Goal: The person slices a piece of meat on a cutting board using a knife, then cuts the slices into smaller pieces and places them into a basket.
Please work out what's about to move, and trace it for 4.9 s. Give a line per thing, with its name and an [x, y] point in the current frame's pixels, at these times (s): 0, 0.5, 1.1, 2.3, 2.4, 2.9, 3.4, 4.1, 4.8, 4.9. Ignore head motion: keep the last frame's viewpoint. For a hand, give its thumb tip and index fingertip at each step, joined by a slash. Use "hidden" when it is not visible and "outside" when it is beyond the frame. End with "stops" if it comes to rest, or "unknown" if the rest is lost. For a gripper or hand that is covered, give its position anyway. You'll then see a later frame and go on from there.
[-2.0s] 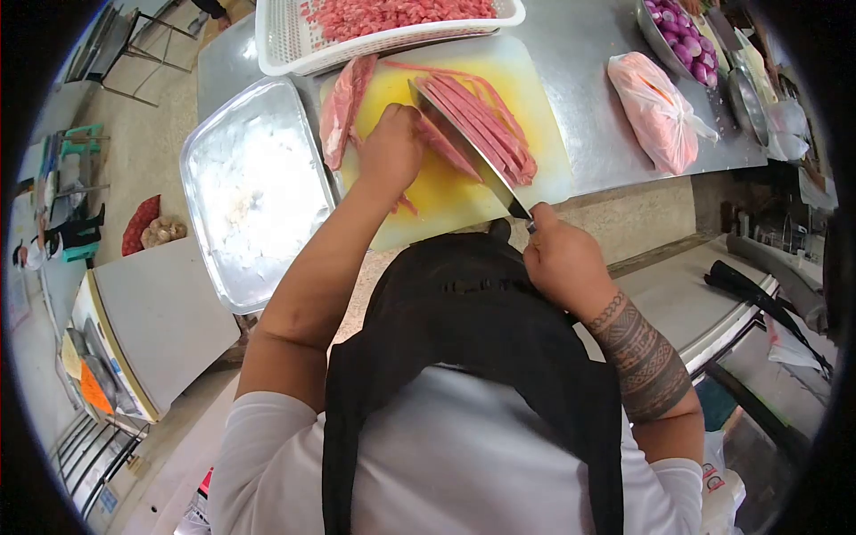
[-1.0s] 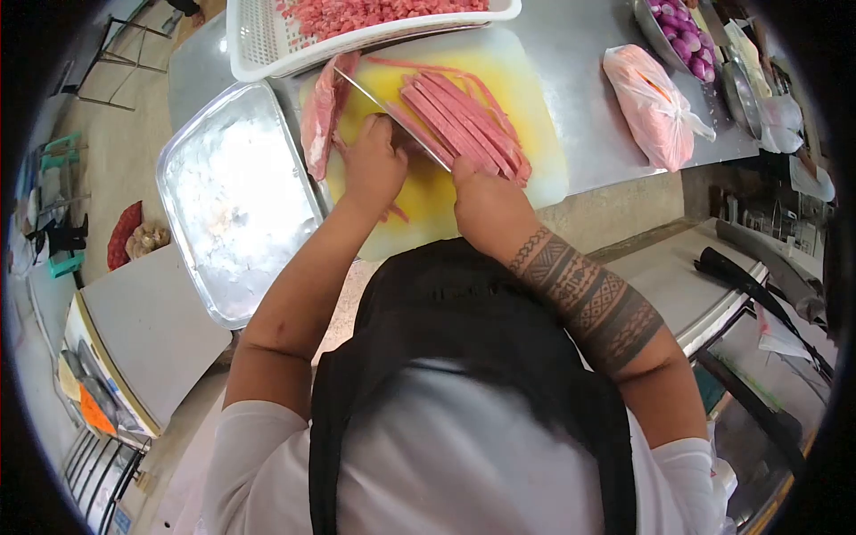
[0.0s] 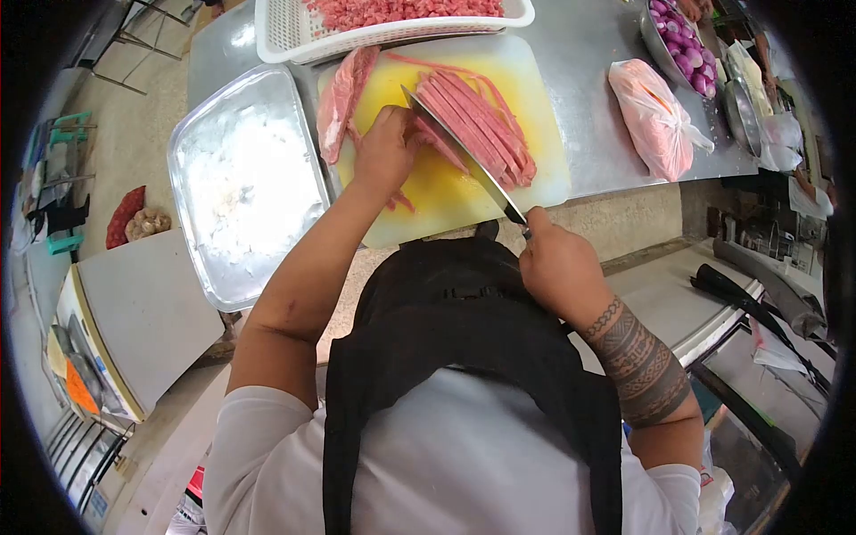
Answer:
steel cleaver: [468, 158] [423, 118] [421, 118] [524, 94] [519, 108] [493, 131] [525, 144] [555, 155] [567, 155] [571, 155]
long thin meat trimming: [461, 70] [461, 70] [461, 70] [461, 70] [461, 70] [489, 87] [478, 80] [413, 48] hidden hidden
left hand: [425, 135]/[413, 117] [422, 134]/[415, 119] [420, 136]/[414, 120] [465, 125]/[437, 84] [474, 124]/[441, 88] [504, 138]/[498, 122] [472, 30]/[467, 25] [399, 63]/[391, 54] [456, 136]/[431, 125] [394, 141]/[368, 137]
right hand: [532, 247]/[539, 234] [489, 191]/[488, 181] [481, 190]/[480, 180] [561, 169]/[570, 160] [549, 171]/[558, 162] [514, 192]/[522, 180] [561, 233]/[559, 189] [580, 244]/[574, 208] [598, 230]/[587, 205] [600, 227]/[591, 208]

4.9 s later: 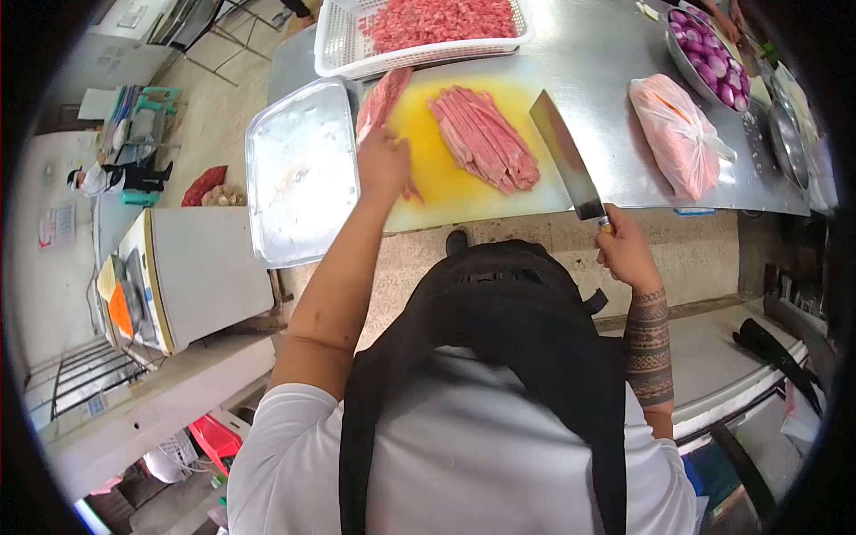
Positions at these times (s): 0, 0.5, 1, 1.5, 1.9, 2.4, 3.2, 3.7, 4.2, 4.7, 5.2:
steel cleaver: [568, 159] [534, 143] [478, 172] [450, 158] [432, 149] [448, 193] [494, 255] [556, 240] [577, 234] [571, 221] [499, 183]
long narrow meat strip: [408, 185] [429, 165] [439, 166] [442, 169] [443, 173] [448, 184] [446, 173] [444, 185] [454, 195] [485, 152] hidden
short meat strip: hidden hidden [394, 169] [400, 195] stops
left hand: [411, 143]/[393, 139] [432, 160]/[416, 159] [409, 175]/[393, 162] [430, 149]/[426, 141] [423, 146]/[423, 144] [425, 149]/[425, 147] [427, 151]/[429, 145] [412, 165]/[417, 160] [438, 177]/[448, 169] [470, 138]/[480, 128] [389, 183]/[403, 176]
right hand: [597, 232]/[591, 214] [564, 209]/[568, 205] [518, 225]/[523, 211] [479, 215]/[488, 199] [453, 204]/[463, 186] [469, 263]/[478, 250] [519, 326]/[527, 310] [550, 309]/[557, 303] [557, 299]/[563, 297] [552, 288]/[561, 280] [532, 246]/[533, 233]

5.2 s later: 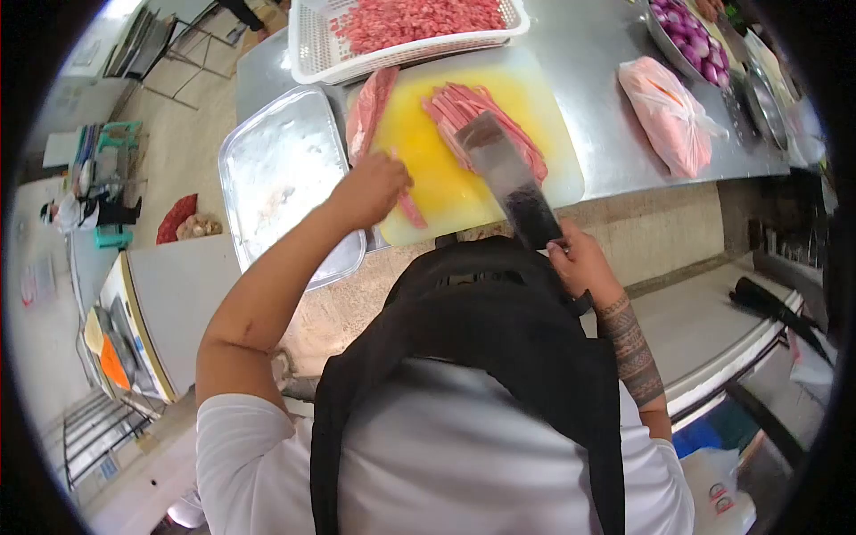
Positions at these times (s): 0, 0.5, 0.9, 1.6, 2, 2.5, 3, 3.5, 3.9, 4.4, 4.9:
steel cleaver: [511, 183] [474, 165] [474, 165] [445, 161] [441, 153] [436, 149] [443, 159] [451, 166] [483, 198] [528, 242] [526, 235]
short meat strip: [405, 201] [424, 156] [435, 161] [433, 165] [435, 161] [435, 160] [444, 168] stops
left hand: [392, 194]/[406, 185] [424, 164]/[420, 157] [414, 154]/[398, 141] [417, 158]/[411, 154] [414, 157]/[410, 148] [414, 153]/[411, 144] [417, 161]/[416, 156] [420, 161]/[419, 155] [427, 157]/[423, 154] [436, 160]/[430, 142] [418, 170]/[423, 160]
right hand: [552, 244]/[551, 230] [531, 211]/[530, 198] [529, 211]/[529, 197] [501, 204]/[497, 186] [497, 201]/[493, 183] [489, 193]/[487, 178] [500, 204]/[495, 190] [502, 219]/[501, 206] [536, 257]/[534, 241] [578, 305]/[579, 285] [576, 299]/[580, 279]

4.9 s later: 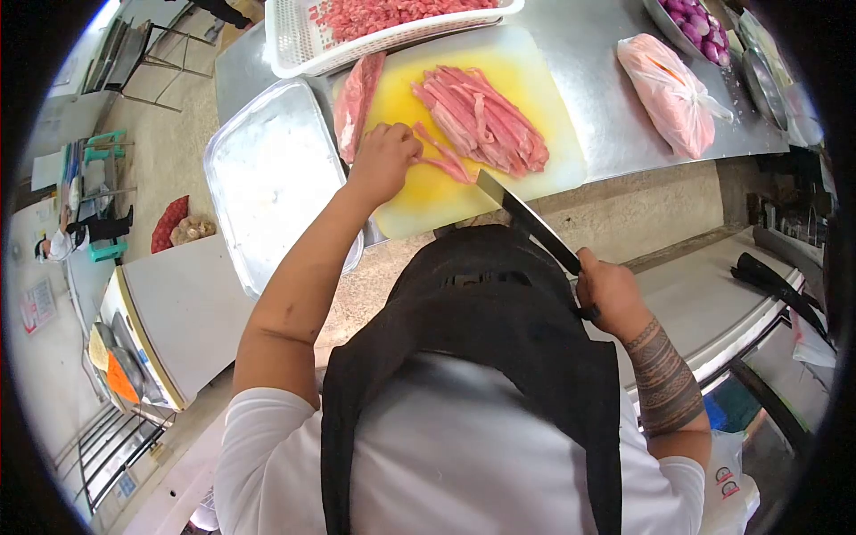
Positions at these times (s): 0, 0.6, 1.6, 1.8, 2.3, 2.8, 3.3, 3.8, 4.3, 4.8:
steel cleaver: [530, 223] [529, 177] [582, 166] [579, 160] [578, 157] [576, 156] [572, 154] [570, 150] [552, 141] [554, 139]
bunch of meat strips: [481, 120] [481, 120] [481, 120] [481, 120] [481, 120] [481, 120] [483, 129] [445, 148] [432, 145] [427, 148]
short meat strip: [443, 158] [440, 150] [475, 162] [514, 118] hidden hidden hidden hidden hidden hidden
left hand: [413, 160]/[417, 149] [402, 197]/[401, 191] [463, 156]/[461, 152] [501, 131]/[513, 126] [473, 108]/[492, 101] [476, 107]/[490, 101] [445, 140]/[511, 100] [460, 181]/[420, 136] [482, 160]/[428, 108] [494, 130]/[450, 97]
right hand: [583, 287]/[586, 267] [568, 246]/[574, 235] [586, 230]/[595, 224] [580, 226]/[590, 222] [579, 225]/[589, 219] [581, 224]/[591, 219] [578, 224]/[586, 218] [582, 218]/[590, 208] [583, 206]/[587, 191] [585, 206]/[592, 187]

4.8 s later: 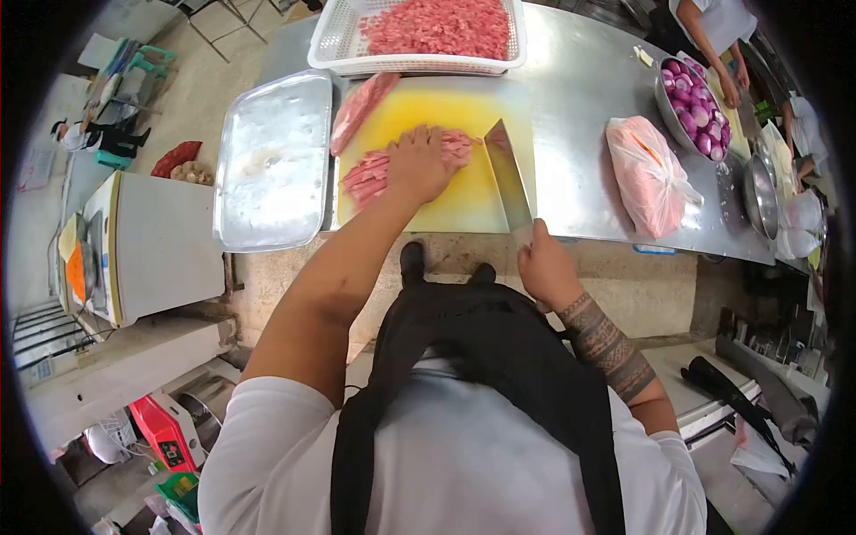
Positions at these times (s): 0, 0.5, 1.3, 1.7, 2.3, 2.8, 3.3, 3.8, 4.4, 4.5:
steel cleaver: [510, 182] [519, 184] [516, 178] [499, 169] [475, 133] [484, 140] [487, 161] [472, 155] [459, 122] [469, 137]
bunch of meat strips: [405, 166] [410, 158] [429, 165] [405, 150] [399, 152] [402, 152] [402, 154] [399, 150] stops
left hand: [461, 163]/[435, 125] [453, 142]/[432, 130] [471, 117]/[468, 115] [463, 149]/[456, 137] [463, 151]/[456, 137] [459, 144]/[454, 135] [452, 142]/[450, 136] [463, 151]/[451, 136] [456, 155]/[447, 135] [455, 151]/[445, 133]
right hand: [522, 249]/[534, 234] [530, 246]/[539, 233] [520, 245]/[531, 233] [511, 234]/[521, 224] [498, 196]/[502, 183] [493, 197]/[504, 187] [490, 235]/[501, 215] [479, 214]/[489, 207] [469, 180]/[480, 183] [479, 191]/[492, 195]

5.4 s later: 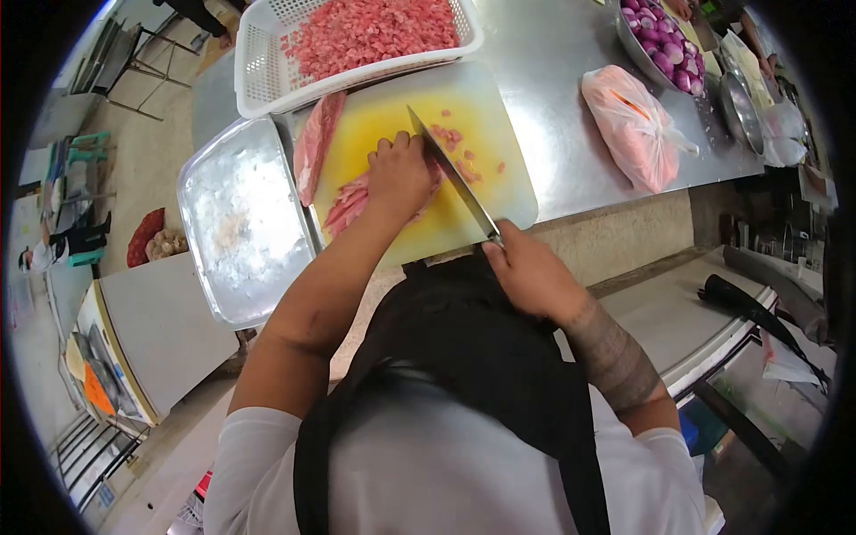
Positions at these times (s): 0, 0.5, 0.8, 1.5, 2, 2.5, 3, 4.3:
steel cleaver: [456, 177] [450, 174] [427, 140] [415, 138] [415, 144] [409, 139] [447, 163] [423, 166]
left hand: [426, 165]/[417, 150] [426, 164]/[411, 150] [419, 161]/[411, 150] [412, 169]/[406, 155] [411, 167]/[403, 153] [421, 166]/[402, 150] [428, 213]/[397, 159] [413, 175]/[391, 151]
right hand: [487, 241]/[498, 235] [483, 240]/[494, 232] [462, 202]/[470, 189] [453, 198]/[463, 187] [455, 202]/[465, 193] [441, 194]/[450, 184] [484, 224]/[493, 217] [461, 218]/[471, 211]

